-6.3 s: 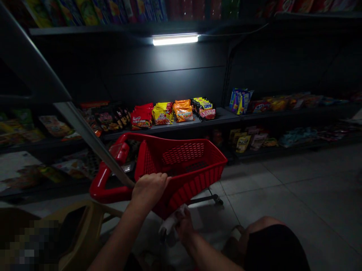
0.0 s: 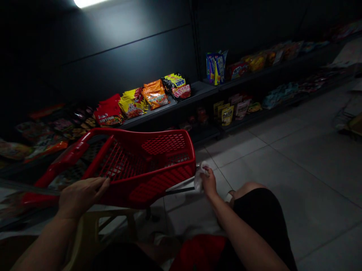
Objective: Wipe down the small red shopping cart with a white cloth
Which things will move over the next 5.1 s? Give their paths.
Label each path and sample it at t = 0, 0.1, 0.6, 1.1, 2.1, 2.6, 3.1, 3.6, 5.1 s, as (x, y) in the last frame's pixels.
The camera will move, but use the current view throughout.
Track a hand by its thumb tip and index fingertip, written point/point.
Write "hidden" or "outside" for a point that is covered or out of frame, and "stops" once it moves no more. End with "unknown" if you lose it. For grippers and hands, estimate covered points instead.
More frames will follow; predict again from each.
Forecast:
small red shopping cart: (139, 167) (139, 167) (130, 164) (128, 170) (144, 163) (145, 164) (148, 161) (144, 163) (138, 165)
white cloth: (200, 177) (205, 171) (169, 172) (179, 153) (186, 193) (191, 183) (195, 177) (192, 182) (172, 205)
left hand: (107, 180)/(103, 186) (108, 180)/(104, 185) (151, 171)/(149, 176) (141, 185)/(141, 193) (137, 173)/(139, 180) (137, 174)/(140, 181) (137, 173)/(141, 180) (131, 175)/(136, 181) (129, 177)/(135, 182)
right hand: (202, 171)/(202, 166) (205, 168)/(205, 163) (173, 182)/(164, 178) (183, 162)/(178, 159) (182, 200)/(184, 192) (189, 188)/(190, 181) (195, 177)/(196, 172) (193, 180)/(194, 177) (176, 214)/(169, 217)

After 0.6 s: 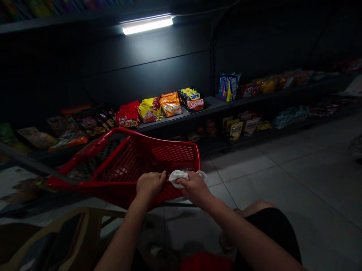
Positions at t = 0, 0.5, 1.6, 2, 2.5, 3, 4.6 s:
small red shopping cart: (147, 166) (145, 171) (157, 166) (159, 168) (161, 165) (157, 167) (152, 167)
white cloth: (181, 178) (192, 161) (195, 202) (201, 192) (205, 187) (201, 192) (183, 211)
left hand: (165, 174)/(161, 180) (155, 187)/(153, 195) (151, 175)/(151, 183) (151, 176)/(152, 183) (151, 175)/(153, 182) (146, 176)/(148, 183) (144, 177)/(147, 184)
right hand: (184, 188)/(177, 183) (195, 170)/(190, 167) (192, 208)/(193, 200) (198, 197)/(200, 190) (204, 187)/(206, 183) (202, 190)/(202, 188) (186, 221)/(179, 222)

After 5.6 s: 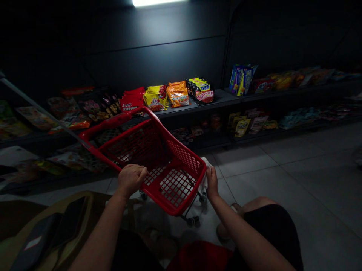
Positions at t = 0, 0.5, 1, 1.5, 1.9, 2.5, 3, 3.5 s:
small red shopping cart: (158, 162) (157, 162) (154, 162) (154, 167) (159, 188) (178, 175) (183, 187) (186, 182)
white cloth: (202, 179) (206, 171) (189, 193) (190, 183) (181, 236) (199, 162) (183, 228) (203, 247)
left hand: (146, 169)/(148, 176) (145, 169)/(150, 174) (144, 170)/(149, 175) (145, 169)/(150, 163) (134, 170)/(112, 159) (148, 159)/(136, 148) (149, 194)/(143, 178) (157, 188)/(154, 173)

